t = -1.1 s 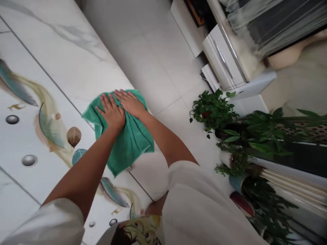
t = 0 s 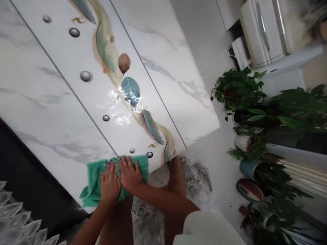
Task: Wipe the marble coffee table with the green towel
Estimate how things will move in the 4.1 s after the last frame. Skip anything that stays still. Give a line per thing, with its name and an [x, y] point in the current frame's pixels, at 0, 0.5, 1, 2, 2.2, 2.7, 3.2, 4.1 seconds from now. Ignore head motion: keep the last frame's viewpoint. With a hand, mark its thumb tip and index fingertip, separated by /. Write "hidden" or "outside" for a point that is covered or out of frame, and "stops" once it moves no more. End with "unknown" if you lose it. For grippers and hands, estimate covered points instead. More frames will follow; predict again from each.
green towel: [115, 180] [114, 179] [189, 120] [82, 178] [92, 167] [161, 110] [163, 110] [163, 106]
left hand: [119, 175]/[116, 161] [115, 170]/[97, 172] [203, 112]/[203, 100] [71, 173]/[56, 171] [94, 154]/[78, 152] [177, 97]/[169, 87] [174, 98]/[167, 89] [175, 98]/[166, 89]
right hand: [121, 173]/[117, 162] [116, 170]/[110, 163] [205, 111]/[204, 104] [73, 172]/[66, 161] [94, 152]/[86, 146] [178, 97]/[173, 90] [175, 98]/[171, 92] [175, 98]/[171, 91]

